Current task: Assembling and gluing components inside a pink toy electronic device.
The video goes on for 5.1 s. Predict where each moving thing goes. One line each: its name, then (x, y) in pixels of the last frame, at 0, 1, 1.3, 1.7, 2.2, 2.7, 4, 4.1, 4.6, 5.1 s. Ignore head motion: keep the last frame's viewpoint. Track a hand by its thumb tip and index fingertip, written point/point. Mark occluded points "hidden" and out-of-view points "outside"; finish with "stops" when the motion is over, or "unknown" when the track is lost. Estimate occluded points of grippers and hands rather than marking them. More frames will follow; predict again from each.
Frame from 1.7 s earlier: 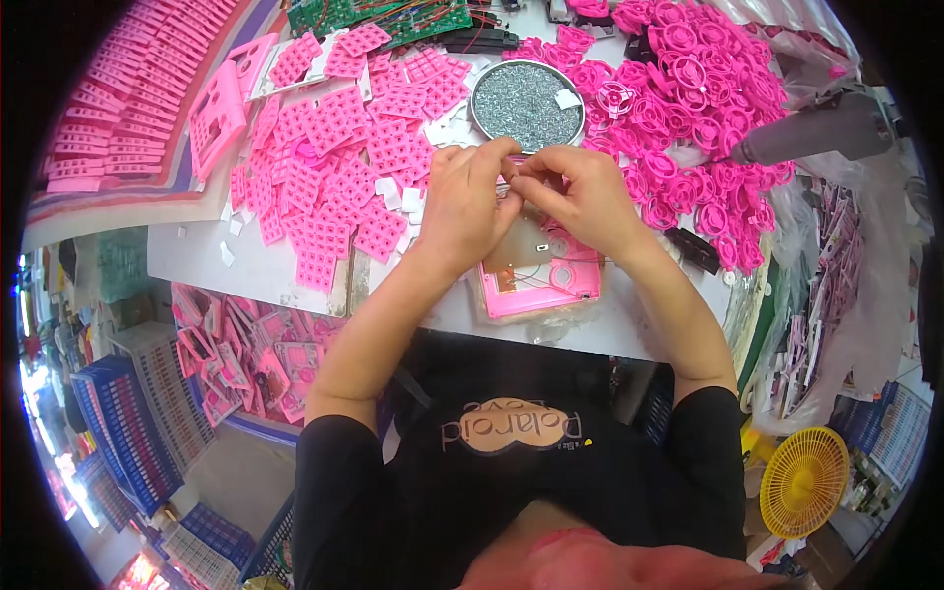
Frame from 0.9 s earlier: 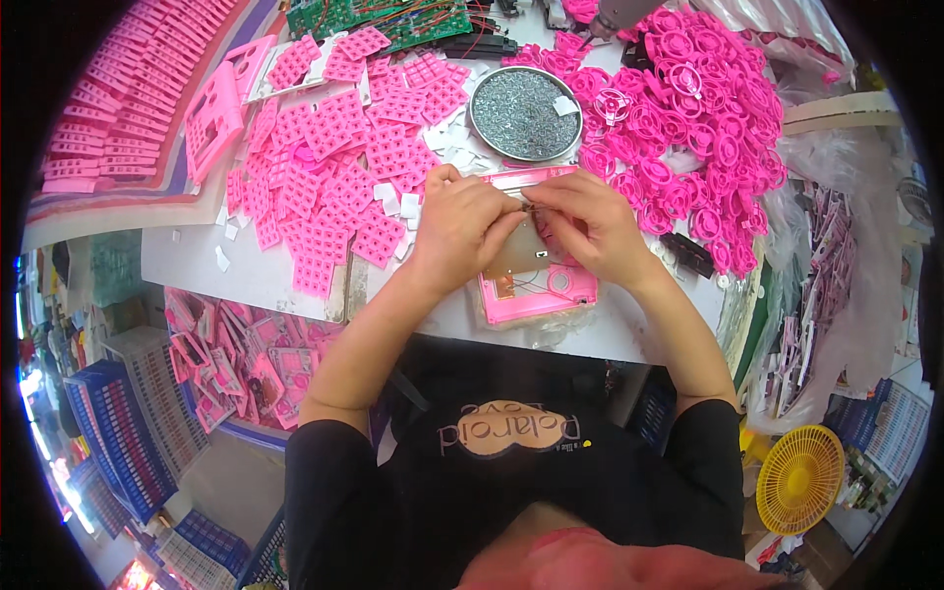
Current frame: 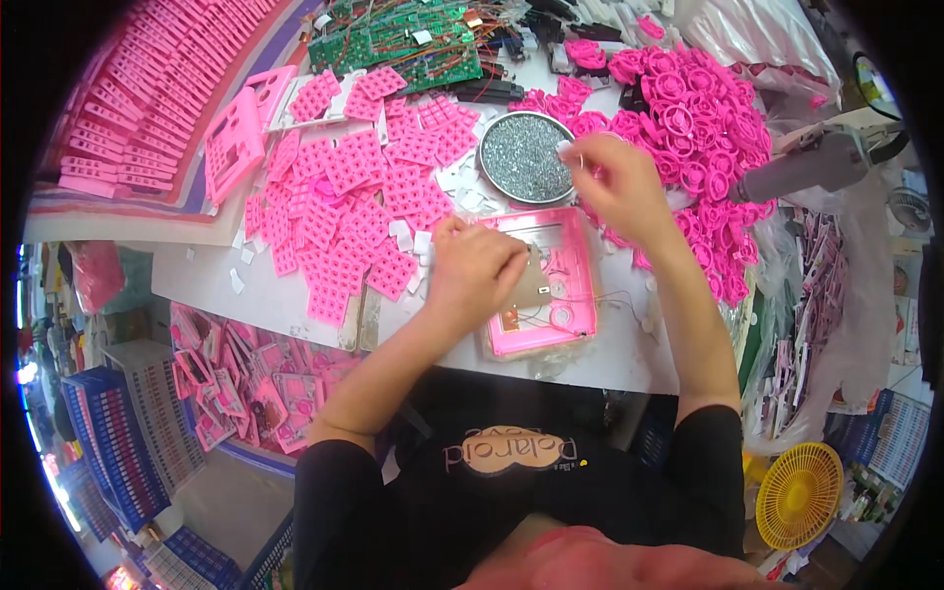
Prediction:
black plastic roller mechanism: hidden (561, 287) (536, 296) (536, 289) (535, 284) (531, 280) (521, 285) (522, 282) stops
left hand: (521, 253)/(519, 250) (527, 232)/(521, 228) (521, 237)/(512, 234) (517, 259)/(512, 249) (507, 276)/(515, 263) (505, 268)/(507, 258) (522, 269)/(517, 266) (521, 265)/(517, 261) (514, 263)/(509, 259) (515, 262)/(508, 256)
right hand: (575, 172)/(565, 159) (588, 284)/(583, 260) (564, 300)/(543, 258) (558, 309)/(550, 263) (551, 309)/(545, 263) (547, 306)/(538, 260) (555, 311)/(544, 276) (556, 301)/(547, 275) (550, 294)/(538, 267) (552, 295)/(541, 267)

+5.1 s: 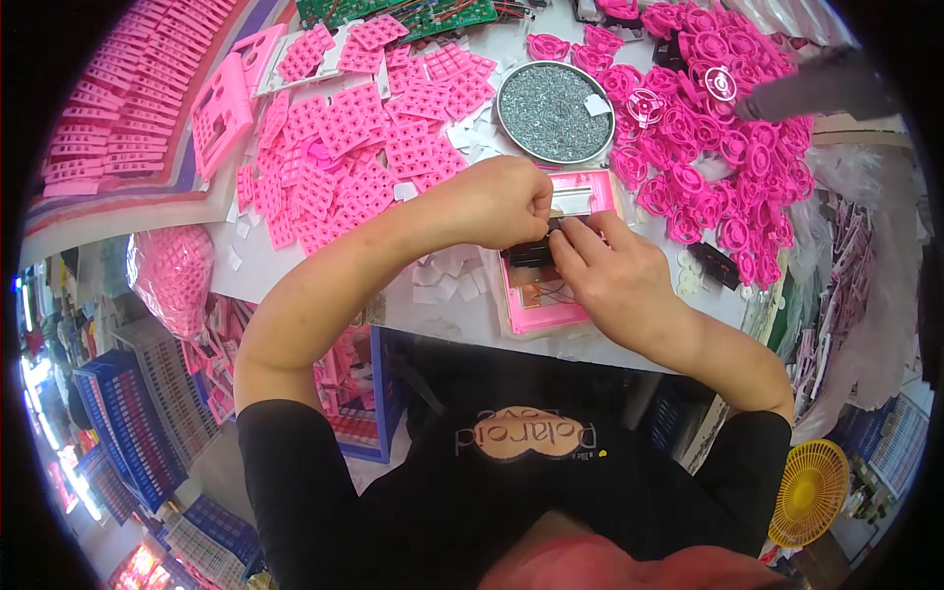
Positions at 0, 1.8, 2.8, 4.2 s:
black plastic roller mechanism: (543, 248) (572, 237) (572, 237) (544, 248)
grey electric screwdriver: (819, 86) (820, 90) (824, 350) (708, 285)
left hand: (535, 230)/(527, 223) (556, 118)/(547, 110) (575, 285)/(571, 273) (535, 269)/(529, 240)
right hand: (576, 270)/(565, 238) (802, 78)/(792, 38) (707, 376)/(712, 309) (562, 273)/(578, 238)

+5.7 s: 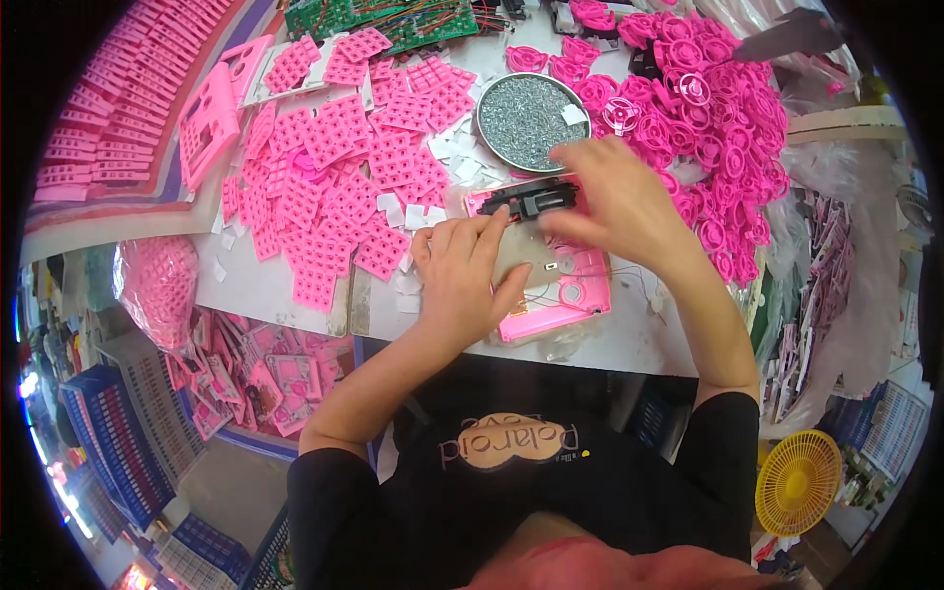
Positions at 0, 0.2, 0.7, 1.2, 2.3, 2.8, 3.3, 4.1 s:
pink toy panel with circuit board and wires: (540, 263) (543, 259) (534, 260) (545, 263) (545, 263) (541, 266) (449, 297) hidden
black plastic roller mechanism: (528, 199) (528, 198) (543, 205) (567, 208) (567, 208) (566, 215) (381, 284) hidden
grey electric screwdriver: (789, 35) (789, 35) (789, 35) (767, 152) (797, 279) (709, 190) (812, 84) (775, 47)
round magenta plastic knob: hidden hidden hidden hidden hidden hidden (548, 60) (538, 107)
left hand: (520, 268)/(506, 209) (521, 271)/(506, 209) (530, 127)/(522, 124) (549, 197)/(542, 194) (575, 240)/(573, 231) (557, 224)/(558, 200) (379, 309)/(353, 246) (421, 366)/(417, 345)
right hand: (561, 191)/(573, 167) (561, 212)/(556, 186) (588, 226)/(592, 188) (652, 169)/(654, 110) (699, 259)/(705, 218) (604, 178)/(624, 171) (741, 102)/(781, 76) (562, 104)/(574, 102)

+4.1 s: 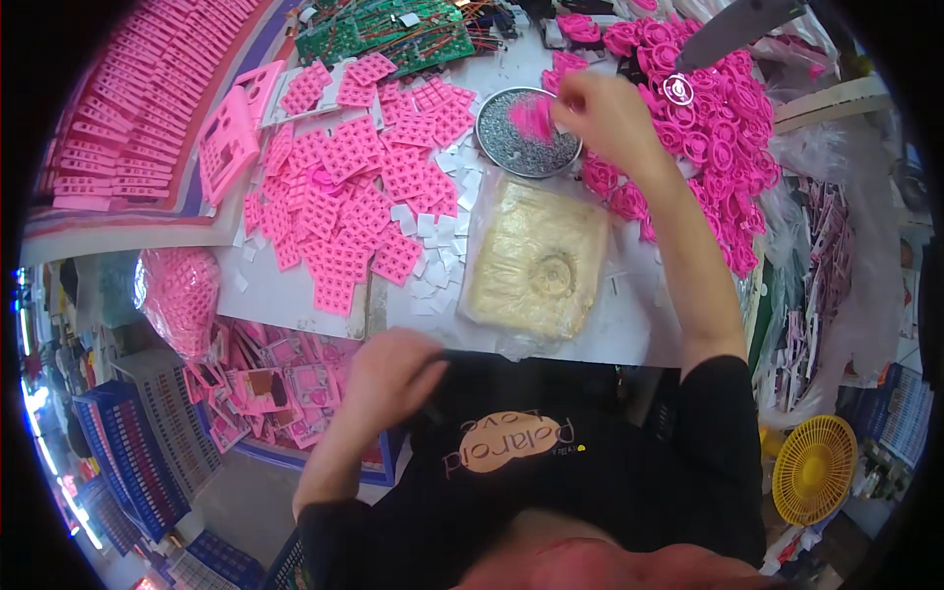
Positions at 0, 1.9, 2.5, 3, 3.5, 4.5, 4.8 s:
round magenta plastic knob: (533, 118) (560, 279) stops
pink toy front panel with keypad holes: (227, 145) (287, 202) (492, 222) (540, 222) (545, 226) (528, 232) (526, 238)
printed Hello Kitty card: hidden (819, 307) (810, 245) (478, 237) (413, 201) (513, 246) (523, 251)
left hand: (437, 366)/(433, 345) (288, 200)/(291, 157) (432, 272)/(429, 202) (442, 263)/(463, 193) (465, 232)/(350, 148) (527, 271)/(460, 173) (459, 191)/(439, 159)
right hand: (556, 115)/(568, 112) (809, 308)/(818, 307) (848, 264)/(846, 249) (612, 253)/(631, 186) (568, 255)/(553, 211) (538, 294)/(536, 202) (565, 282)/(547, 201)

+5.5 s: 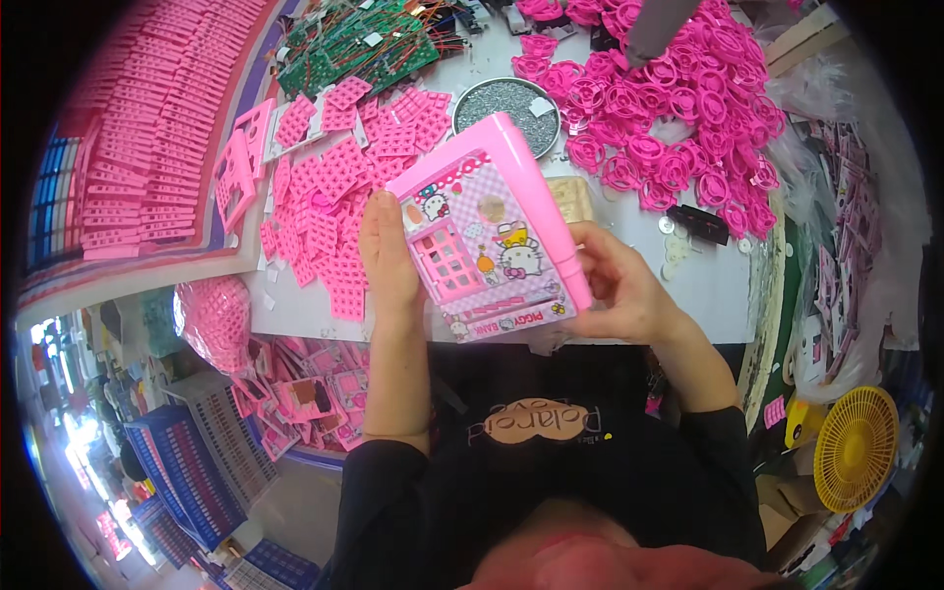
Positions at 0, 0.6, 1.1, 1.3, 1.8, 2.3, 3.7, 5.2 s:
pink toy front panel with keypad holes: (484, 229) (482, 231) (492, 204) (490, 212) (499, 212) (503, 193) (530, 249) (533, 250)
printed Hello Kitty card: (479, 248) (469, 248) (487, 222) (484, 230) (491, 232) (503, 224) hidden hidden
left hand: (383, 197)/(413, 185) (380, 197)/(420, 180) (377, 189)/(423, 175) (387, 241)/(435, 226) (404, 226)/(448, 230) (421, 217)/(431, 200) (528, 309)/(545, 265) (525, 259)/(530, 232)
right hand: (560, 334)/(536, 241) (544, 328)/(521, 243) (566, 290)/(565, 220) (560, 297)/(563, 228) (548, 300)/(556, 243) (581, 242)/(567, 206) (693, 256)/(697, 248) (566, 259)/(568, 249)

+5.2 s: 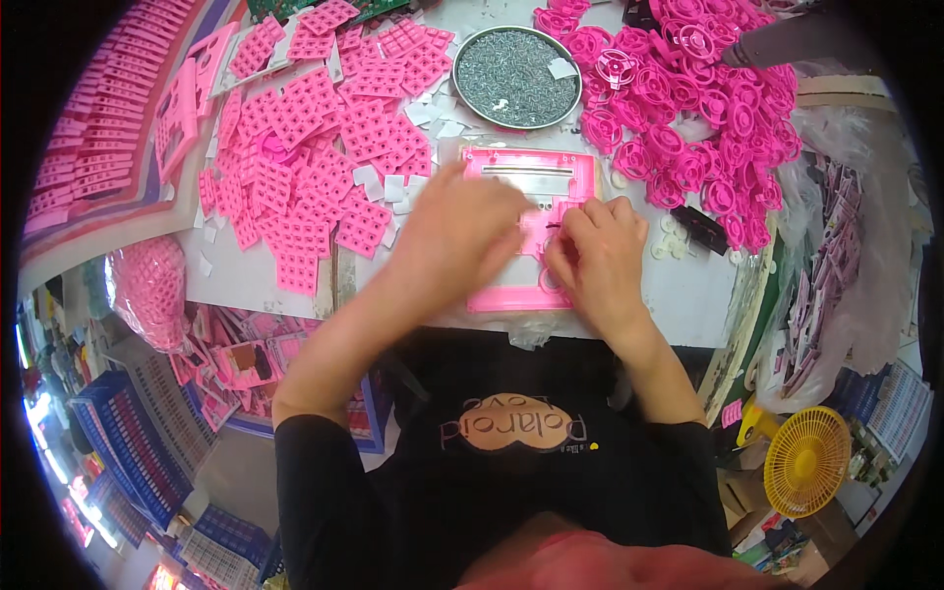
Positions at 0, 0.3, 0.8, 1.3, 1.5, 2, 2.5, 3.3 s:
grey electric screwdriver: (797, 37) (797, 37) (791, 101) (791, 337) (776, 348) (735, 285) (736, 283) (800, 244)
left hand: (518, 239)/(528, 210) (522, 94)/(515, 82) (557, 155)/(524, 141) (555, 287)/(551, 278) (555, 284)/(552, 276) (540, 293)/(548, 254) (536, 275)/(544, 258) (423, 234)/(426, 200)
right hand: (559, 242)/(564, 233) (559, 242)/(569, 219) (725, 129)/(698, 49) (684, 355)/(685, 280) (658, 357)/(666, 289) (605, 266)/(624, 229) (604, 262)/(625, 229) (701, 238)/(703, 173)

